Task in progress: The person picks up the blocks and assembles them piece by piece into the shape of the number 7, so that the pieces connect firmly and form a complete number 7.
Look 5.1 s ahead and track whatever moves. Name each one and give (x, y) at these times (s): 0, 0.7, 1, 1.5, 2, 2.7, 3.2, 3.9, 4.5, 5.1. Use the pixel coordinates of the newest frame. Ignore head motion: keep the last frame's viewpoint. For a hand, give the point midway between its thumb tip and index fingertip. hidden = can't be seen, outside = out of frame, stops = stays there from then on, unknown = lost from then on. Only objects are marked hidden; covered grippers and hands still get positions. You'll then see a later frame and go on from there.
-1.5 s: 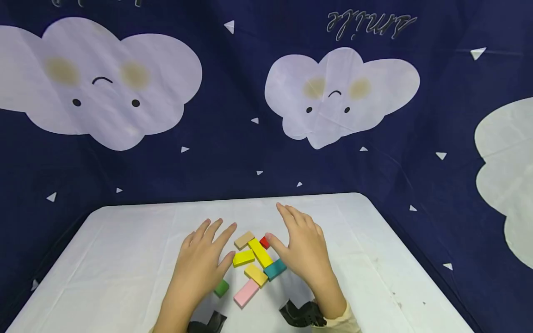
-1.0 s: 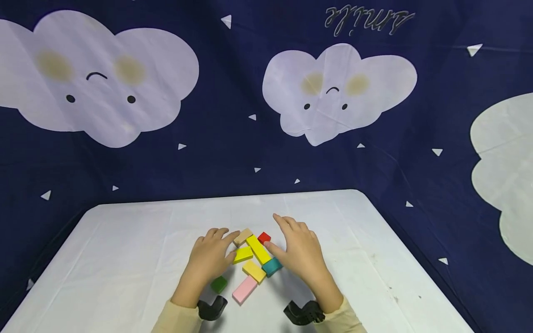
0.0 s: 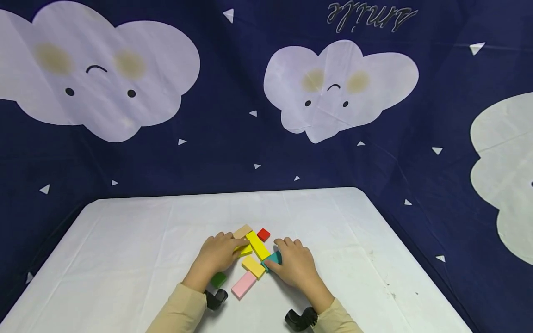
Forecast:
teal rectangular block: (272, 261) (272, 260) (272, 260) (273, 260) (274, 261) (275, 262) (277, 263) (280, 263) (286, 284) (287, 295)
short bright yellow block: (244, 251) (238, 249) (235, 250) (220, 251) (211, 252) stops
left hand: (245, 249) (238, 249) (236, 251) (224, 251) (214, 250) (210, 251) stops
right hand: (271, 253) (272, 260) (271, 260) (270, 260) (272, 260) (271, 263) (273, 264) (276, 265) (282, 287) (283, 298)

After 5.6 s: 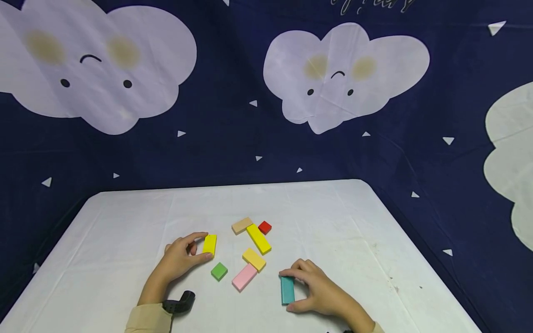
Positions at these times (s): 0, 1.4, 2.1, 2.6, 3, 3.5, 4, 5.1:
short bright yellow block: (210, 245) (209, 245) (208, 246) (209, 246) (209, 244) (241, 239) (276, 247) (286, 260)
left hand: (210, 245) (209, 245) (209, 247) (210, 247) (212, 244) (244, 240) (279, 248) (288, 262)

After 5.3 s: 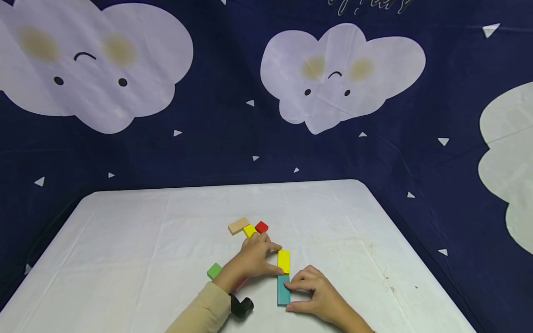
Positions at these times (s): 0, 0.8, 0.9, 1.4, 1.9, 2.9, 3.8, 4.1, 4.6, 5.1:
left hand: (283, 262) (284, 264) (284, 264) (285, 263) (285, 263) (284, 259) (259, 250) (246, 250) (232, 252) (224, 249)
right hand: (286, 298) (286, 298) (286, 298) (286, 298) (286, 297) (286, 295) (285, 282) stops

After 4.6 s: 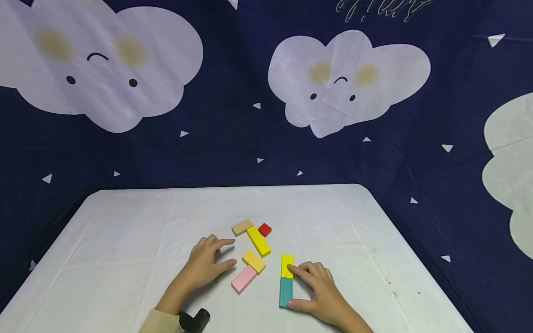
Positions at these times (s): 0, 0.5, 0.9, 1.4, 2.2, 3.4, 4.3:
left hand: (236, 252) (228, 250) (229, 241) (238, 228) (247, 230) (244, 234) (246, 234)

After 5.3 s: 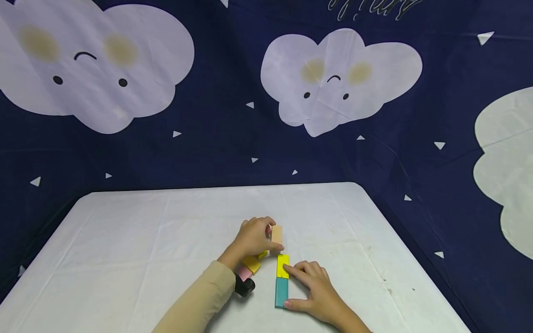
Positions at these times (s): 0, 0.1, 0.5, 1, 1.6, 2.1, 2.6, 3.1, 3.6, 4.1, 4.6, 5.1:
tan wooden block: (277, 235) (278, 237) (281, 238) (281, 242) stops

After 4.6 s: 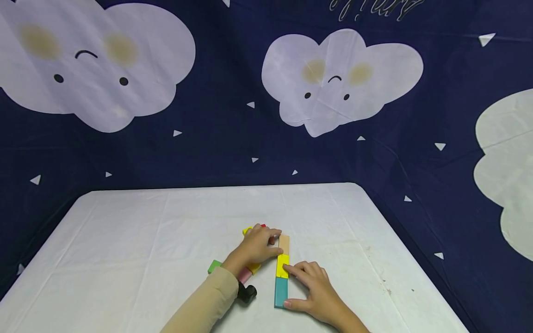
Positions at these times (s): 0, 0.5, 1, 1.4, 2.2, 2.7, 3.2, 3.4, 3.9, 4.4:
left hand: (283, 243) (279, 240) (274, 254) (278, 274) (285, 296) stops
right hand: (283, 284) (285, 283) (291, 279) (293, 277) (299, 266) (293, 249) (279, 235) (270, 235) (257, 241) (253, 242)

